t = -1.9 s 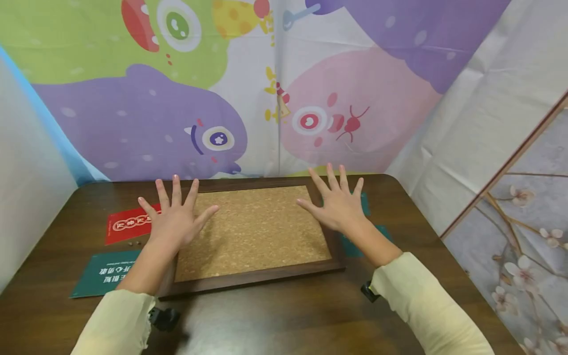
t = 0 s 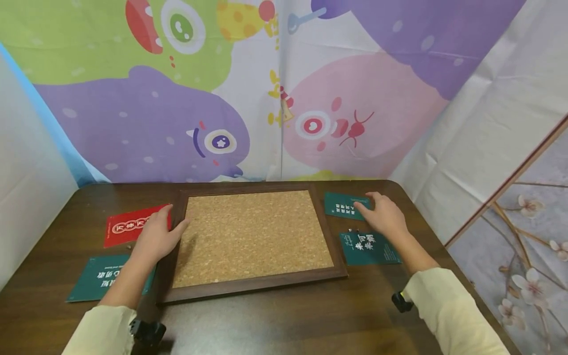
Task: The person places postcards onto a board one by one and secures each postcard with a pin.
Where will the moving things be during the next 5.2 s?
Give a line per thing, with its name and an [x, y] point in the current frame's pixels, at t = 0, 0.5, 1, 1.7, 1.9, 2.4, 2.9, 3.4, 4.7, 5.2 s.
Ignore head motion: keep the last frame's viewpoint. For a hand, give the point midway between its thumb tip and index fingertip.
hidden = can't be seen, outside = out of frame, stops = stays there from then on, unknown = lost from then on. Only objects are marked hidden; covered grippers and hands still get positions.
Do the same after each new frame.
teal postcard with two lines of white text: [347, 206] [347, 206] [347, 206] [347, 206] [347, 206] [347, 206] [345, 198] [344, 198] [347, 193] [347, 191]
left hand: [183, 211] [182, 218] [183, 223] [179, 230] stops
right hand: [354, 197] [359, 204] [361, 208] [365, 212] [364, 214] [360, 219] [359, 222] [360, 219] [368, 200] [368, 197]

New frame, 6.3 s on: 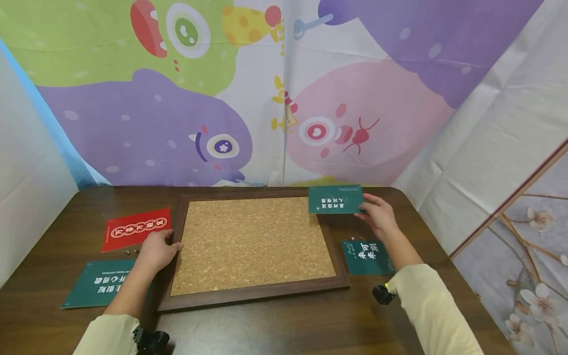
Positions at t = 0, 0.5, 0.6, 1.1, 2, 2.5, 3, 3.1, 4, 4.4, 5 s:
teal postcard with two lines of white text: [336, 199] [329, 198] [328, 198] [321, 200] [306, 198] [296, 200] [287, 201] [285, 201] [269, 206] [261, 207] [248, 210]
right hand: [355, 200] [349, 199] [348, 199] [340, 200] [326, 198] [317, 198] [308, 199] [306, 199] [291, 203] [284, 204] [270, 207]

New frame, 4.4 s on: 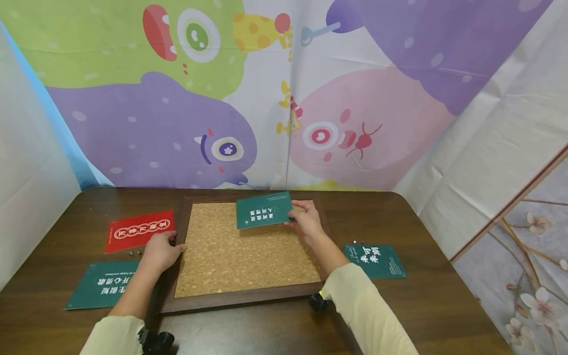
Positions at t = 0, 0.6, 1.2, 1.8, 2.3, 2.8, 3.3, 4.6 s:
teal postcard with two lines of white text: [264, 210] [251, 213] [241, 213] [233, 214] [227, 215] [223, 217] stops
right hand: [287, 207] [273, 209] [264, 211] [257, 212] [251, 213] [246, 214] stops

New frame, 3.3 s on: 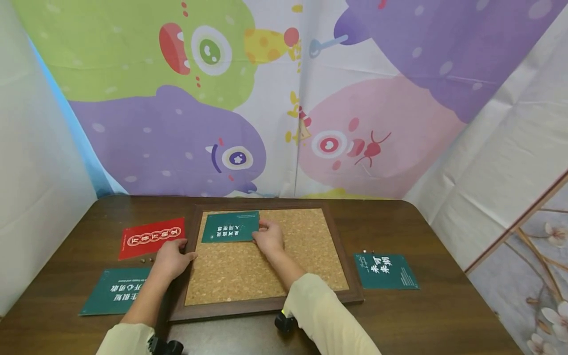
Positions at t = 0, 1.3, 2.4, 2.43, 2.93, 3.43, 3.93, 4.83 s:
right hand: [255, 224] [255, 223] [272, 219] [272, 218] [279, 216] [286, 216] [292, 215] [304, 215]

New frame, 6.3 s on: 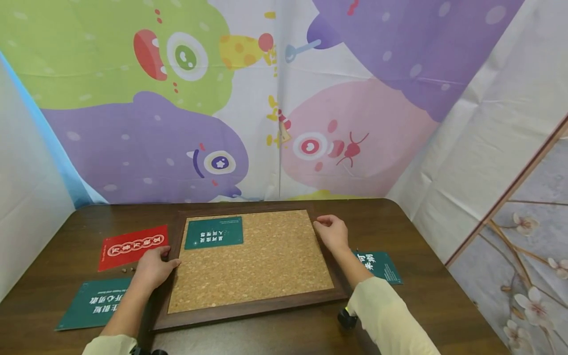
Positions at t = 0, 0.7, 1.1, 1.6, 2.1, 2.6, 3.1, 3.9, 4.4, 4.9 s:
right hand: [312, 219] [330, 221] [343, 223] [350, 230] [353, 240] [353, 245] stops

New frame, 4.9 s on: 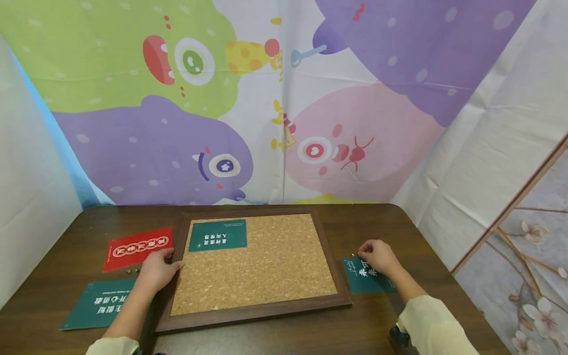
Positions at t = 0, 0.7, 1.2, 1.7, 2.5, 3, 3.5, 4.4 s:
small metal pin: [358, 253] [347, 244] [335, 241] [320, 237] [297, 237] [283, 239] [271, 240] [254, 244]
left hand: [180, 252] [180, 252] [182, 249] [192, 240] [212, 237] [224, 237] [232, 242] [235, 245]
right hand: [353, 250] [342, 241] [330, 238] [317, 236] [294, 237] [281, 238] [270, 239] [254, 242]

